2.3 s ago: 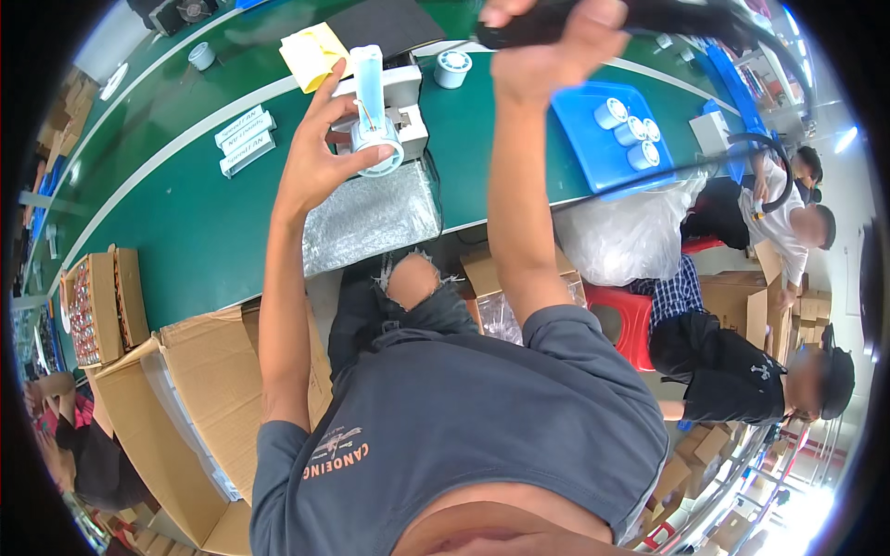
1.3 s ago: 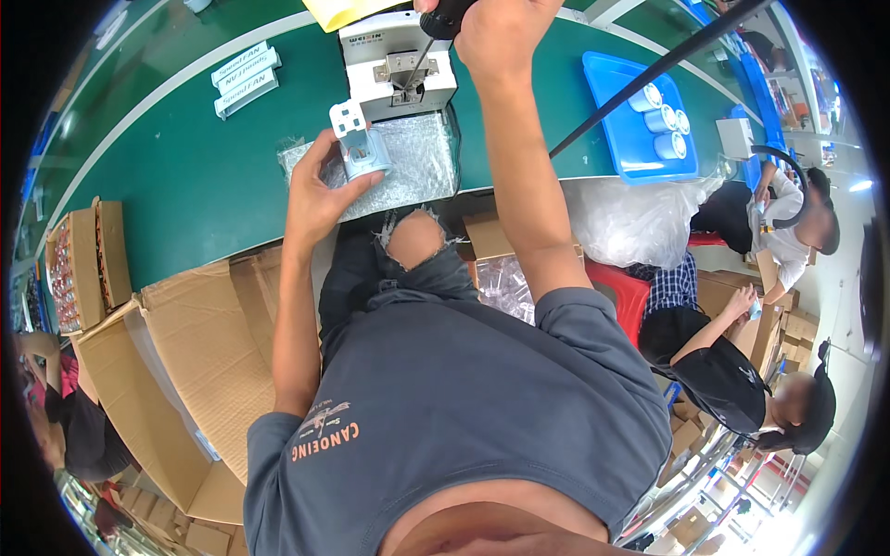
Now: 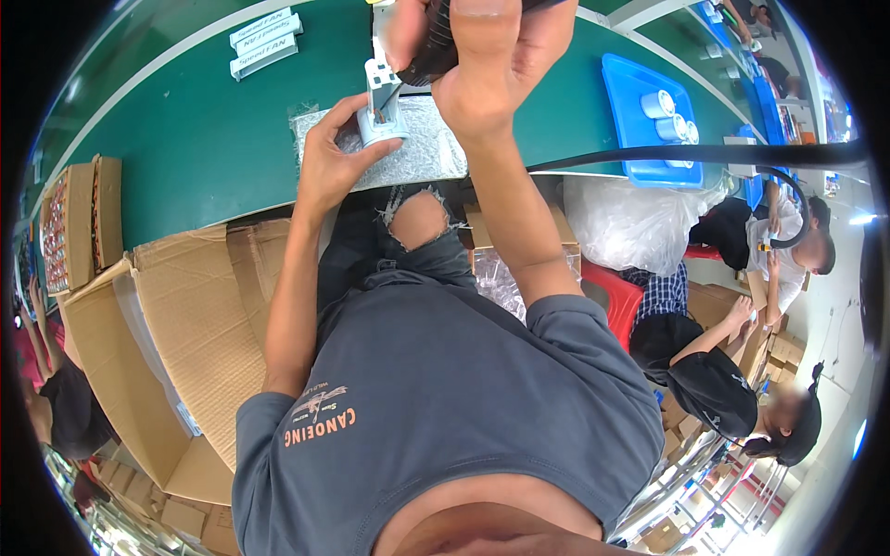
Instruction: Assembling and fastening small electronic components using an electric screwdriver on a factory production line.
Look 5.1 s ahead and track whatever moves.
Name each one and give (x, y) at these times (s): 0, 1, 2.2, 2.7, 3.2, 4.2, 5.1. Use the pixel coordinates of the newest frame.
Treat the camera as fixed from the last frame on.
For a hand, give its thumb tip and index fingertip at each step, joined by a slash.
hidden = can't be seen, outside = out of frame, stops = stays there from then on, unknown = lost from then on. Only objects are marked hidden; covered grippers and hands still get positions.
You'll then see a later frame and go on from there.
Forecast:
black electric screwdriver: (452, 28) (588, 14) outside outside stops
light blue handheld fan assembly: (381, 108) (387, 109) (384, 121) outside outside stops
left hand: (398, 144)/(381, 103) (381, 138)/(375, 98) (383, 165)/(379, 112) outside outside unknown
right hand: outside (521, 18)/outside (545, 92)/(565, 71) (509, 113)/(505, 113) (509, 118)/(509, 122) (553, 24)/(548, 36) (548, 35)/(543, 52)

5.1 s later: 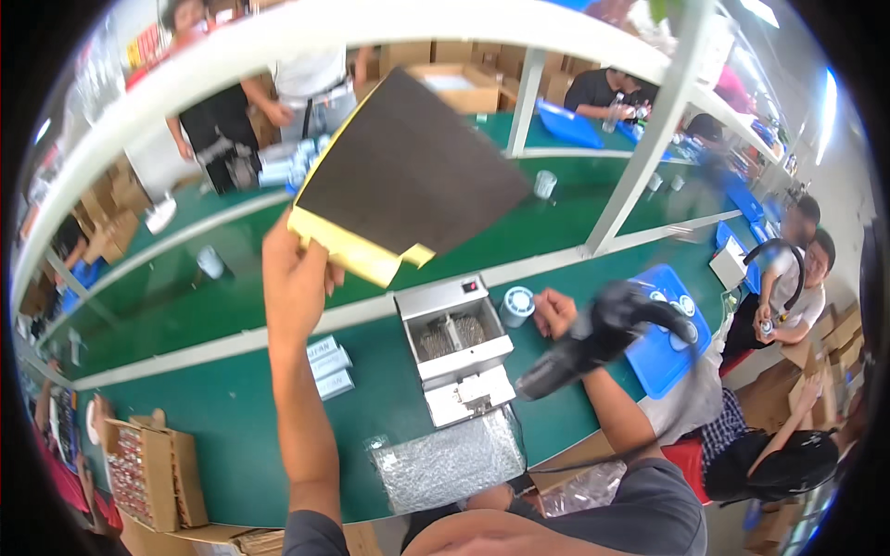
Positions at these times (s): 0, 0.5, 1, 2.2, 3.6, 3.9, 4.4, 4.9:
black and yellow sheet: (400, 178) (441, 245) (474, 178) hidden hidden hidden hidden hidden
round light blue fan head: (517, 306) (517, 306) (517, 306) (517, 306) (642, 357) (491, 511) (447, 465) (438, 458)
light blue fan handle: (334, 385) (334, 385) (334, 385) (334, 385) (334, 385) (332, 397) (354, 422) (362, 429)
left hand: (321, 230)/(335, 202) (400, 252)/(397, 232) (345, 329)/(347, 292) (382, 457)/(377, 446) (333, 420)/(317, 401) (327, 406)/(307, 383) (357, 428)/(373, 413) (381, 425)/(379, 412)
right hand: (543, 296)/(544, 313) (529, 229)/(530, 182) (571, 188)/(570, 167) (627, 14)/(614, 27) (667, 359)/(648, 304) (503, 542)/(476, 480) (434, 483)/(445, 436) (428, 474)/(439, 432)

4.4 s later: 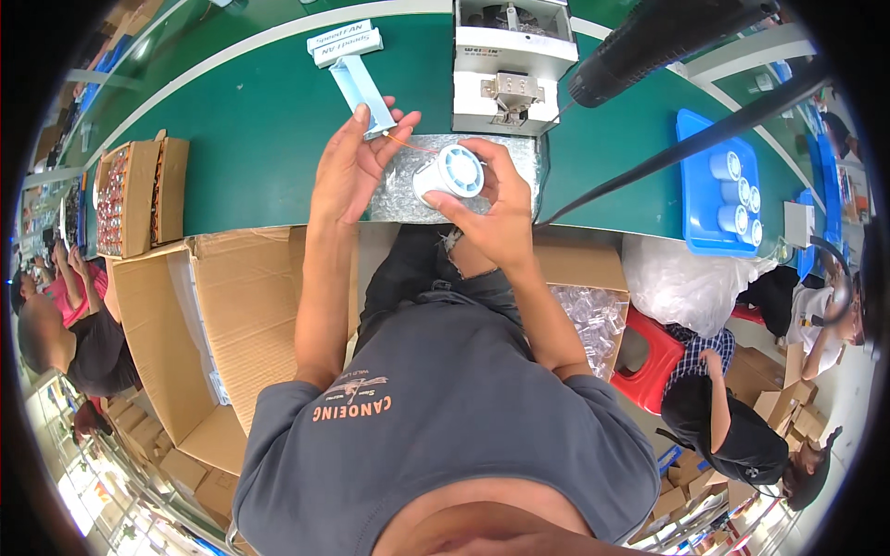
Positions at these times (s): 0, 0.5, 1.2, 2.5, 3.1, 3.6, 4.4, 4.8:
black electric screwdriver: (654, 42) (654, 42) (654, 42) (654, 42) (637, 80) (575, 63) (547, 114) (540, 108)
round light blue fan head: (451, 175) (445, 167) (457, 172) (466, 187) (461, 158) stops
light blue fan handle: (362, 95) (369, 104) (405, 128) (485, 160) (476, 136) stops
left hand: (364, 109)/(390, 103) (393, 111)/(398, 104) (446, 144)/(418, 123) (485, 198)/(476, 148) (471, 180)/(462, 130) stops
right hand: (428, 196)/(462, 145) (426, 185)/(457, 142) (435, 192)/(471, 151) (587, 207)/(628, 155) (730, 32)/outside outside (609, 50)/outside (561, 44)/outside

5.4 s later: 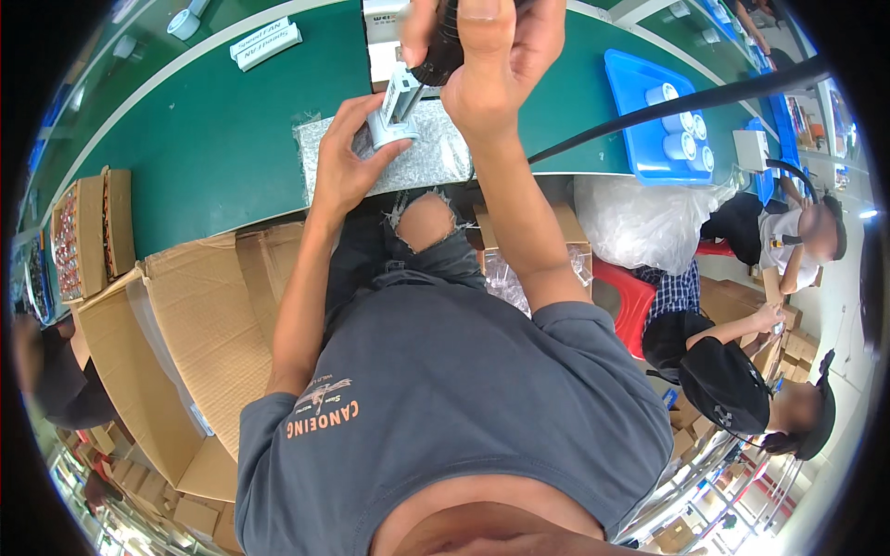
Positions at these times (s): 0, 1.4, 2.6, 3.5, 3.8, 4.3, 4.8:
black electric screwdriver: (448, 35) (530, 35) (560, 6) (484, 13) (490, 42) (442, 41) (423, 37)

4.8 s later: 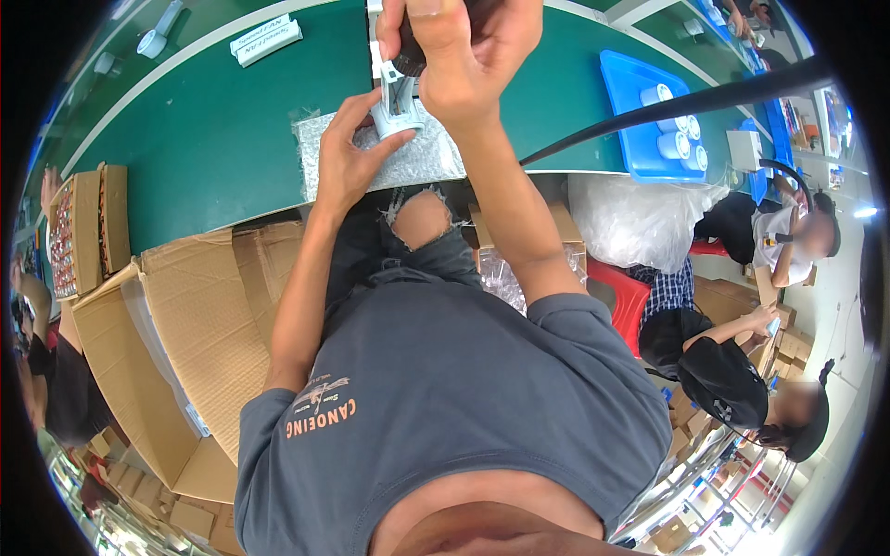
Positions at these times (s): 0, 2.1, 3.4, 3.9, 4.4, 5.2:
black electric screwdriver: (424, 31) (493, 34) outside stops
round light blue fan head: (396, 121) (406, 131) (308, 69) outside outside outside
light blue fan handle: (396, 89) (391, 93) (252, 43) outside outside outside
light blue fan handle: (268, 46) (268, 46) (268, 46) (268, 46) (268, 46) (265, 64)
left hand: (410, 135)/(387, 92) (392, 108)/(391, 91) (345, 123)/(325, 56) outside (221, 4)/(215, 7) (252, 74)/(243, 72)
right hand: outside outside (519, 91)/(544, 65) (483, 121)/(485, 107) (480, 122)/(480, 113) (661, 111)/(690, 120)

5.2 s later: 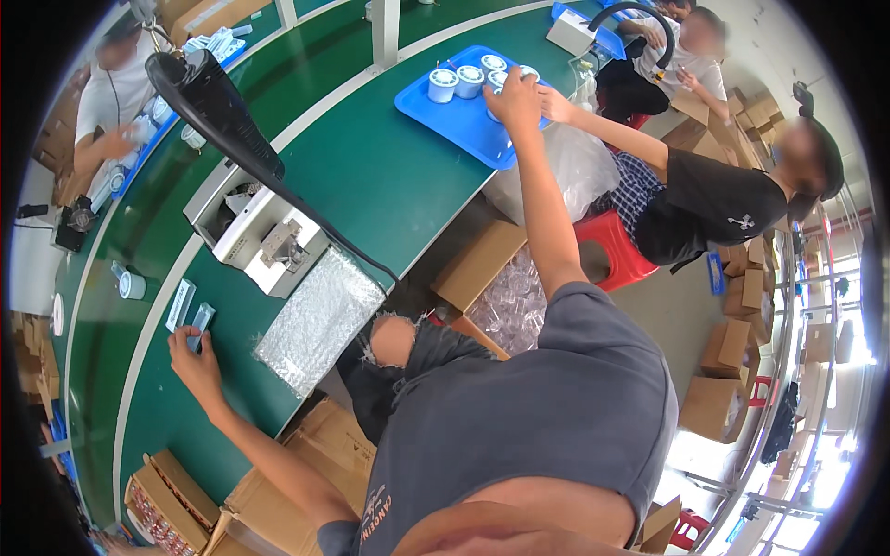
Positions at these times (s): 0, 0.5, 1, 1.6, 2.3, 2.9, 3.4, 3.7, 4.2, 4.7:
round light blue fan head: (498, 106) (499, 99) (415, 148) (314, 284) (309, 281) (312, 300) (318, 297) (309, 307) (311, 305) (308, 313)
light blue fan handle: (200, 324) (201, 350) (228, 323) (245, 304) (251, 320) (286, 300) (291, 266) (305, 269) (318, 282) (315, 286)
left hand: (199, 331)/(192, 335) (209, 346)/(199, 348) (239, 321)/(234, 307) (269, 301)/(243, 277) (260, 326)/(246, 297) (269, 322)/(283, 289) (287, 310)/(255, 278) (340, 307)/(300, 285) (346, 302)/(307, 275) (349, 296)/(314, 274)
right hand: (483, 87)/(509, 68) (488, 102)/(517, 86) (432, 162)/(441, 101) (331, 302)/(305, 251) (326, 295)/(291, 261) (314, 331)/(314, 278) (310, 291)/(300, 260) (319, 283)/(307, 253) (338, 284)/(311, 265) (335, 292)/(306, 264)

